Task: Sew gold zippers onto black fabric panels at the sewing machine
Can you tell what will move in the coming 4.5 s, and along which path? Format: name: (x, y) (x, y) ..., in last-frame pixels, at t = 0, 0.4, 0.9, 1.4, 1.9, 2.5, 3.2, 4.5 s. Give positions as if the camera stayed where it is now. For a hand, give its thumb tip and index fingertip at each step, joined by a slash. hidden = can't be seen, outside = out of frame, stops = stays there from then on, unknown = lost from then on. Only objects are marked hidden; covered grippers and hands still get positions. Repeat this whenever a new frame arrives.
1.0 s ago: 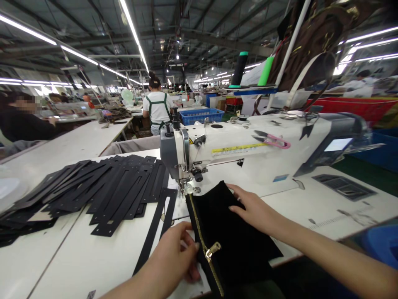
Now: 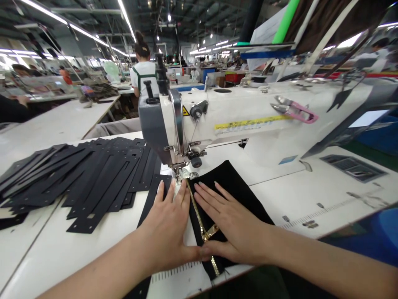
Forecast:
black fabric panel with gold zipper: (227, 214) (227, 217) (226, 214) (226, 215) (228, 225) (226, 216) (225, 202) (216, 189)
black slotted zipper facing strip: (151, 216) (151, 216) (147, 223) (152, 236) (158, 249) (193, 230) (179, 224) (188, 207)
left hand: (212, 257)/(194, 190) (210, 263)/(193, 191) (195, 284)/(182, 192) unknown
right hand: (202, 251)/(194, 200) (207, 231)/(213, 233) (201, 215)/(188, 192) (203, 214)/(192, 191) (199, 224)/(188, 197) (202, 223)/(185, 198) (197, 220)/(189, 192) (196, 203)/(179, 185)

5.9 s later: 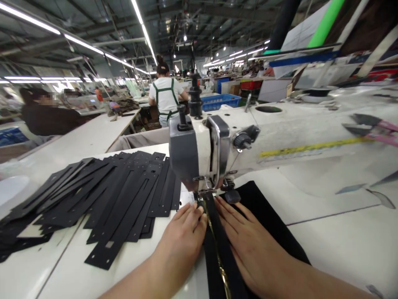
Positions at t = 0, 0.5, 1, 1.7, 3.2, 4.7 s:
black fabric panel with gold zipper: (258, 233) (253, 229) (261, 241) (264, 243) (244, 202) (246, 196)
black slotted zipper facing strip: (219, 253) (215, 246) (215, 242) (216, 249) (208, 209) (208, 206)
left hand: (203, 227)/(209, 217) (201, 216)/(207, 215) (194, 234)/(210, 226) (202, 253)/(214, 244) (198, 211)/(206, 208) (203, 222)/(213, 221)
right hand: (228, 240)/(206, 212) (226, 233)/(205, 211) outside outside (225, 238)/(214, 241) (214, 190)/(214, 195)

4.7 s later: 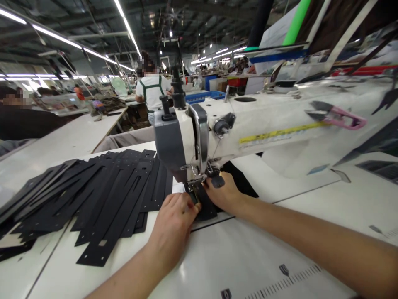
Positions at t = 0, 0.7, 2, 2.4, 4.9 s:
black fabric panel with gold zipper: (233, 184) (228, 187) (224, 176) (226, 176) (241, 221)
black slotted zipper facing strip: (199, 198) (196, 197) (194, 190) (195, 190) (227, 186)
left hand: (195, 212)/(204, 210) (196, 223)/(202, 220) unknown
right hand: (205, 182)/(205, 187) (213, 227)/(204, 230) (206, 203)/(197, 202) (206, 203)/(197, 202) unknown

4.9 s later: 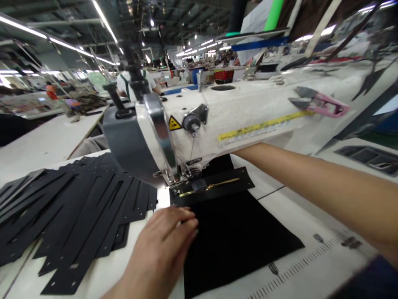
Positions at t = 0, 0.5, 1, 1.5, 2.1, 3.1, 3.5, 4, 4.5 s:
black fabric panel with gold zipper: (227, 224) (223, 226) (223, 227) (219, 224) (216, 219) (205, 232) (207, 247) (202, 274) (205, 249)
black slotted zipper facing strip: (211, 186) (213, 182) (215, 181) (213, 181) (212, 178) (202, 211) (216, 233) (212, 254) (205, 243)
left hand: (194, 232)/(203, 222) (169, 201)/(174, 204) (173, 209)/(180, 207) (178, 209)/(184, 206) (176, 203)/(178, 206) (167, 224)/(176, 223) (168, 276)/(182, 260) (175, 236)/(188, 224) (170, 262)/(185, 247)

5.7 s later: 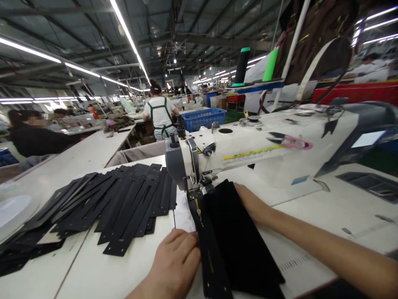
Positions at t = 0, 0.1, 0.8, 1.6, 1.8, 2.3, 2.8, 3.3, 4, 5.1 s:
black fabric panel with gold zipper: (236, 237) (234, 236) (236, 231) (237, 231) (237, 232) (238, 236) (237, 237) (235, 223) (228, 215) (222, 203)
black slotted zipper facing strip: (206, 245) (205, 244) (205, 238) (206, 236) (208, 237) (207, 241) (209, 250) (209, 239) (207, 233) (201, 216)
left hand: (193, 248)/(200, 260) (193, 257)/(203, 267) (191, 233)/(200, 221) (190, 223)/(195, 216) (187, 222)/(196, 207) (189, 221)/(199, 212) (189, 221)/(200, 214) (190, 217)/(200, 210) (192, 222)/(201, 220) (193, 217)/(200, 211)

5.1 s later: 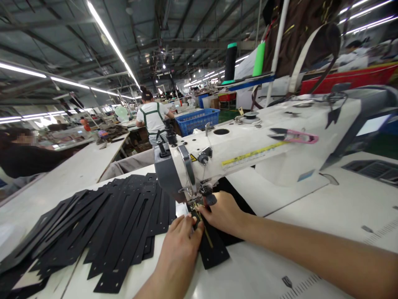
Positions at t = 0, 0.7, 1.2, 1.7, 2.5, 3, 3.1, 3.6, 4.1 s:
black fabric panel with gold zipper: (227, 212) (222, 201) (227, 214) (229, 211) (222, 204) (223, 198) (223, 197) stops
black slotted zipper facing strip: (206, 230) (203, 219) (201, 222) (201, 218) (198, 214) (197, 211) stops
left hand: (196, 233)/(204, 224) (198, 241)/(200, 234) (197, 243)/(206, 238) (198, 240)/(206, 236) (197, 240)/(199, 229) (196, 227)/(200, 225) (196, 223)/(200, 222) (196, 219)/(199, 220) (194, 218)/(196, 219)
right hand: (201, 204)/(205, 208) (211, 232)/(211, 241) (217, 245)/(204, 239) (216, 242)/(203, 234) (209, 234)/(201, 224) (210, 221)/(199, 216) (209, 217)/(198, 214) (206, 213)/(195, 215) (204, 212)/(198, 216)

